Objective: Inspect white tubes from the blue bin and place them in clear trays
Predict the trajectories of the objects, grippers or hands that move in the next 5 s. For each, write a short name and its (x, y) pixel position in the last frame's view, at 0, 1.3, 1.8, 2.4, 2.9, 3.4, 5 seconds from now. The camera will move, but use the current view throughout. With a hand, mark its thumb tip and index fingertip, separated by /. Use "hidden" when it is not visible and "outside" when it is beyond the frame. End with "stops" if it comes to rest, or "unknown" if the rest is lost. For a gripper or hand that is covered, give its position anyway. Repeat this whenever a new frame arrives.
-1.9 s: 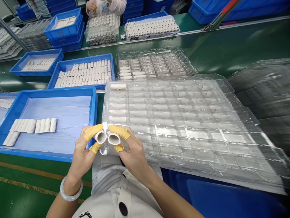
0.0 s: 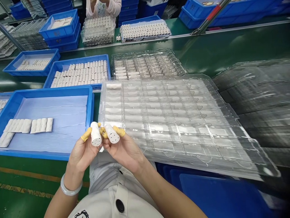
white plastic tube: (96, 134) (116, 173) (93, 174) (103, 186) (107, 179) (103, 152) hidden
white plastic tube: (111, 134) (126, 167) (108, 169) (117, 188) (122, 188) (115, 146) (98, 74)
left hand: (91, 129)/(99, 125) (124, 176)/(134, 160) (107, 170)/(103, 171) (115, 177)/(110, 186) (122, 174)/(113, 178) (116, 149)/(114, 149) (102, 67)/(103, 71)
right hand: (109, 126)/(105, 128) (114, 148)/(116, 155) (115, 167)/(109, 177) (126, 173)/(119, 163) (127, 173)/(124, 175) (121, 149)/(117, 148) (143, 131)/(135, 130)

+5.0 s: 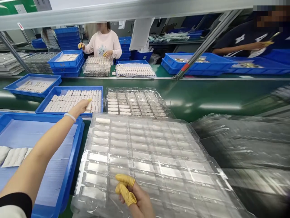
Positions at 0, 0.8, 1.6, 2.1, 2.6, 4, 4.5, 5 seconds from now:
white plastic tube: hidden (80, 195) (68, 198) (68, 198) (67, 199) (95, 145) (98, 126) (99, 128)
left hand: (93, 100)/(94, 103) (75, 187)/(79, 166) (68, 194)/(68, 172) (66, 194)/(69, 173) (65, 196)/(67, 173) (51, 171)/(58, 154) (30, 150)/(26, 148) unknown
right hand: (122, 185)/(115, 180) (81, 206)/(85, 191) (71, 209)/(79, 194) (75, 205)/(80, 189) (79, 204)/(87, 179) (99, 149)/(98, 141) (103, 131)/(101, 123) (92, 182)/(89, 170)

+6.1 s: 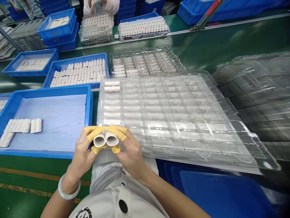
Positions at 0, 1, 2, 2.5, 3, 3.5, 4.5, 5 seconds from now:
white plastic tube: (100, 140) (101, 138) (101, 134) (101, 133) (100, 133) (101, 134) (96, 140) (96, 138)
left hand: (102, 141)/(106, 129) (106, 144)/(105, 130) (94, 130)/(101, 129) (92, 131)/(100, 129) (92, 131)/(99, 129) (94, 131)/(100, 129) (94, 127)/(103, 122) (93, 126)/(103, 122)
right hand: (110, 140)/(106, 131) (109, 142)/(104, 131) (114, 126)/(111, 130) (114, 126)/(109, 129) (113, 126)/(109, 130) (112, 127)/(106, 129) (117, 124)/(104, 130) (115, 128)/(106, 130)

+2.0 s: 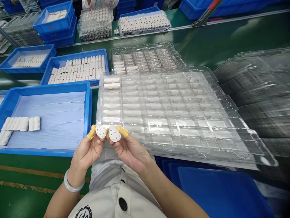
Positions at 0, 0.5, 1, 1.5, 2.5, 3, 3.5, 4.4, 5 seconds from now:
white plastic tube: (101, 131) (100, 131) (100, 131) (101, 132) (96, 138) (96, 136) stops
left hand: (93, 128)/(100, 127) (92, 129)/(99, 127) (92, 128)/(99, 126) (93, 129)/(100, 127) (94, 125)/(103, 119) (92, 124)/(103, 120) stops
right hand: (114, 124)/(111, 127) (114, 123)/(109, 127) (113, 124)/(109, 128) (112, 124)/(106, 127) (117, 122)/(104, 128) (115, 126)/(106, 127) (120, 119)/(106, 124) (114, 126)/(111, 129) (119, 122)/(105, 122)

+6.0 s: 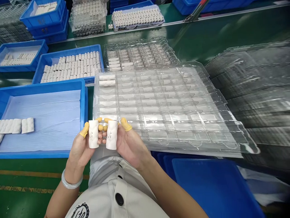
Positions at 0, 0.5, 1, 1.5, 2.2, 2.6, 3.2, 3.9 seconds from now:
white plastic tube: (93, 134) (92, 134) (97, 131) (101, 85) (103, 96) (107, 96) stops
white plastic tube: (112, 134) (111, 133) (106, 130) (102, 79) (103, 90) (107, 89) stops
white plastic tube: (24, 126) (24, 126) (24, 126) (24, 126) (25, 126) (31, 122) (95, 132) (93, 138)
white plastic tube: (30, 125) (30, 125) (30, 125) (30, 125) (32, 125) (37, 120) (106, 127) (103, 135)
left hand: (89, 122)/(101, 120) (89, 121)/(98, 118) (92, 125)/(92, 116) (60, 122)/(62, 118) (39, 123)/(32, 124) (44, 120)/(41, 119) (101, 135)/(104, 125) (99, 139)/(100, 124)
right hand: (119, 119)/(103, 118) (114, 117)/(102, 119) (92, 135)/(98, 126) (107, 88)/(104, 85) (107, 94)/(103, 93) (111, 110)/(106, 106) (106, 136)/(102, 125) (104, 137)/(100, 127)

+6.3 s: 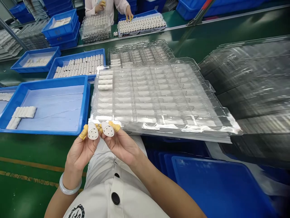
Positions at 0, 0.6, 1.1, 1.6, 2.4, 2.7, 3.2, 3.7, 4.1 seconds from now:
white plastic tube: (93, 131) (96, 121) (94, 111) (92, 111) (95, 110) (93, 110) (91, 111) (92, 114) (92, 114)
white plastic tube: (107, 129) (113, 122) (110, 113) (107, 112) (111, 107) (108, 112) (107, 110) (106, 112) (106, 109)
left hand: (85, 128)/(93, 124) (92, 115)/(101, 118) (95, 108)/(99, 103) (90, 104)/(97, 102) (92, 104)/(99, 106) (90, 104)/(97, 105) (89, 105)/(98, 107) (87, 109)/(96, 108) (88, 107)/(96, 106)
right hand: (107, 121)/(103, 123) (113, 109)/(104, 109) (112, 102)/(103, 101) (110, 101)/(101, 98) (111, 93)/(103, 101) (114, 99)/(101, 100) (104, 100)/(102, 106) (108, 101)/(99, 102) (102, 102)/(99, 103)

